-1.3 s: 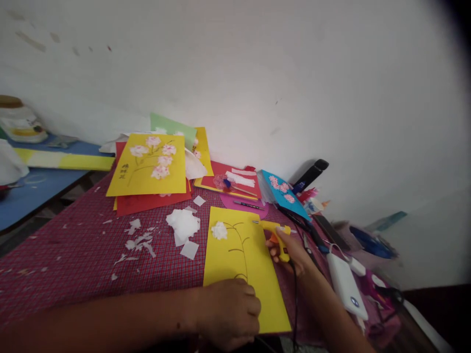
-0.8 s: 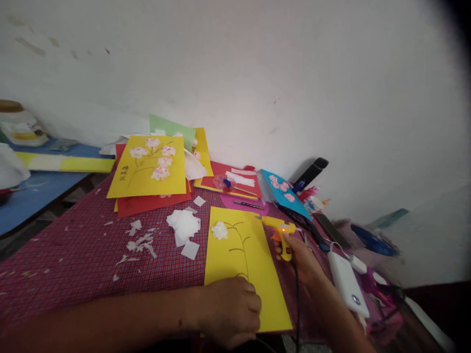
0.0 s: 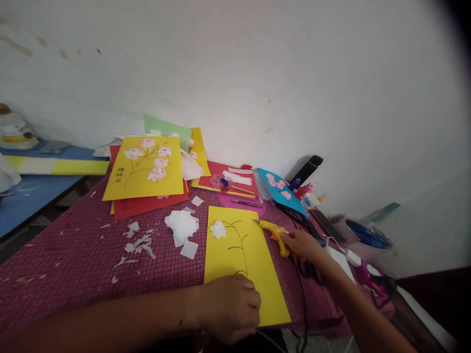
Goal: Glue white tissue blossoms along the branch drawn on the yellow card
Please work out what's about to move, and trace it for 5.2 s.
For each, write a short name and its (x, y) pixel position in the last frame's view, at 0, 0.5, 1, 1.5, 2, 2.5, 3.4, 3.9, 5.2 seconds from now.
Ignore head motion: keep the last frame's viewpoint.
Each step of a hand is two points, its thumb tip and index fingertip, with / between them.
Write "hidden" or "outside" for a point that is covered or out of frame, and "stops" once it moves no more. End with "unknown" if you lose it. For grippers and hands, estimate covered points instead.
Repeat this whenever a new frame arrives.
small white tissue piece: (189, 249) (189, 249) (186, 252) (238, 241) (234, 240) (232, 239) (220, 221) (222, 223) (232, 239)
thin wooden stick: (241, 190) (241, 190) (241, 190) (241, 190) (241, 190) (245, 197) (254, 217) (245, 225) (249, 220)
left hand: (253, 336)/(247, 323) outside/(241, 351) outside/(236, 352) (245, 255)/(244, 228) (238, 241)/(236, 246) (234, 241)/(235, 244) (224, 222)/(225, 221) (225, 222)/(227, 221) (233, 240)/(240, 227)
right hand: (280, 236)/(287, 244) (214, 244)/(210, 248) (196, 245)/(198, 249) (244, 243)/(247, 248) (246, 218)/(244, 223) unknown

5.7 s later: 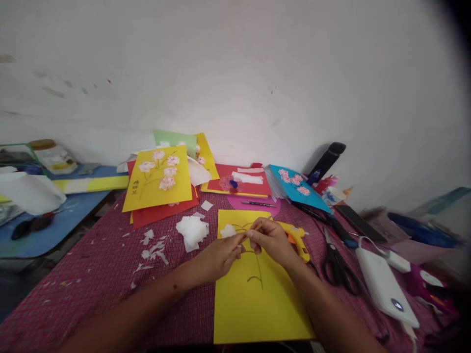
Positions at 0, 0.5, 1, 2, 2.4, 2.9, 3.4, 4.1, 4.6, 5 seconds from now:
small white tissue piece: (242, 247) (242, 245) (241, 243) (242, 244) (243, 247) (259, 220) stops
thin wooden stick: (258, 227) (261, 226) (258, 229) (252, 233) (252, 233) (271, 216) (263, 217) (261, 219) stops
left hand: (242, 250)/(252, 233) (242, 246)/(250, 232) (244, 244)/(247, 250) (245, 246)/(248, 228) (246, 247)/(250, 232) (242, 252)/(247, 242) (249, 276)/(256, 280) stops
right hand: (249, 231)/(253, 235) (254, 225)/(259, 236) (254, 224)/(259, 233) (244, 250)/(240, 247) (243, 247)/(244, 249) (258, 221)/(259, 225) (261, 222)/(260, 223) (259, 223)/(259, 226) stops

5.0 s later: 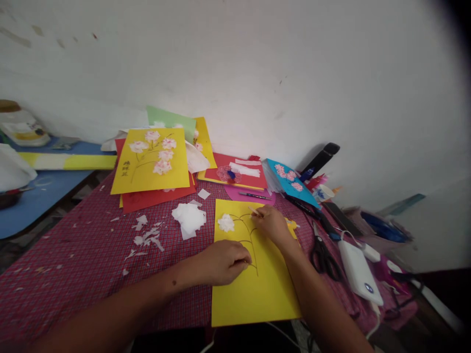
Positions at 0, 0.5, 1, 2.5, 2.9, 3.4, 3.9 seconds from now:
small white tissue piece: (203, 194) (203, 194) (203, 194) (203, 194) (203, 194) (207, 195) (216, 189)
thin wooden stick: (258, 212) (263, 211) (263, 212) (292, 200) (281, 199) (280, 208) (285, 206)
left hand: (246, 264)/(252, 268) (246, 264)/(252, 268) (247, 264)/(252, 268) (247, 265)/(253, 270) (246, 266)/(253, 270) (208, 199)/(205, 197) (216, 192)/(213, 200)
right hand: (256, 216)/(256, 220) (265, 216)/(258, 211) (266, 216)/(255, 210) (294, 188)/(272, 200) (270, 192)/(262, 199) (270, 202)/(265, 199) (272, 203)/(267, 202)

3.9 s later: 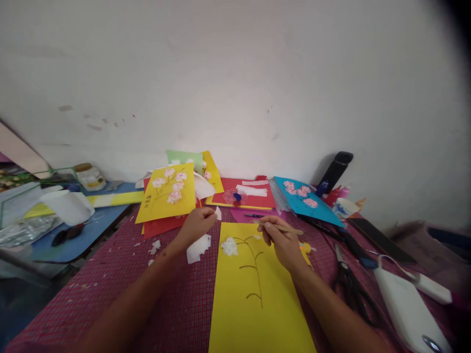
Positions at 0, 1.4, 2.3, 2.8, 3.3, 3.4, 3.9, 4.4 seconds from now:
small white tissue piece: (218, 213) (234, 236) (237, 241) (239, 244) (240, 249) (241, 252) (239, 249) (240, 255)
thin wooden stick: (280, 227) (265, 238) (263, 236) (262, 234) (261, 235) (260, 235) (257, 233) (258, 238)
left hand: (216, 216)/(215, 223) (234, 239)/(234, 232) (238, 239)/(238, 238) (241, 247)/(239, 243) (242, 252)/(244, 247) (243, 254)/(246, 248) (241, 251)/(244, 245) (243, 257)/(243, 248)
right hand: (266, 224)/(262, 223) (253, 237)/(248, 235) (252, 233)/(247, 239) (252, 239)/(251, 240) (250, 237)/(251, 243) (250, 237)/(249, 240) (250, 238)/(248, 238) (252, 244)/(250, 241)

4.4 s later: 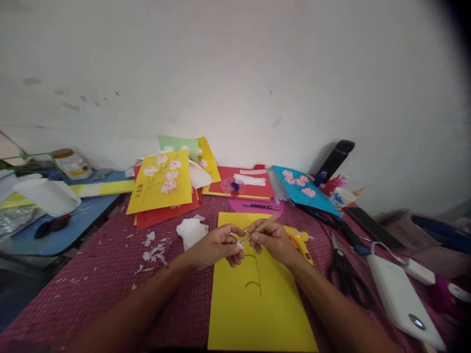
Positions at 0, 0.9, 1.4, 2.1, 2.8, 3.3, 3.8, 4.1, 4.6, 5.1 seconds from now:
left hand: (243, 249)/(243, 238) (242, 255)/(243, 244) (245, 252)/(246, 240) (243, 242)/(242, 236) (242, 241)/(242, 236) stops
right hand: (252, 235)/(250, 232) (252, 240)/(249, 237) (252, 234)/(249, 233) (254, 224)/(253, 228) stops

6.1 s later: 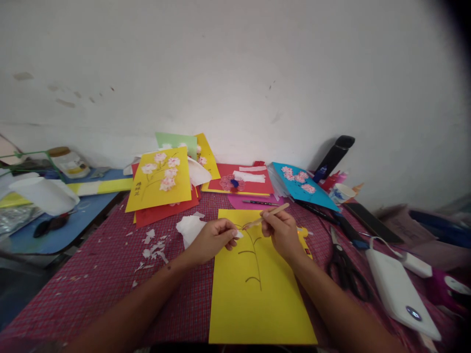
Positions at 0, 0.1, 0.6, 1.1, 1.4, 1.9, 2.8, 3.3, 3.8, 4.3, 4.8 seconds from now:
small white tissue piece: (238, 234) (238, 233) (240, 247) (239, 247) (244, 260) stops
thin wooden stick: (267, 216) (271, 213) (275, 209) (272, 211) (272, 211) (269, 212) stops
left hand: (239, 232)/(237, 235) (238, 230)/(236, 233) (237, 243)/(239, 248) (237, 242)/(238, 246) (235, 247)/(244, 247) (197, 223)/(203, 222) (190, 218)/(194, 218) (194, 230)/(199, 230) unknown
right hand: (264, 213)/(264, 217) (269, 210)/(269, 213) (273, 206)/(272, 209) (271, 207)/(270, 210) (271, 207)/(270, 211) (268, 209)/(267, 213) (267, 210)/(265, 213) stops

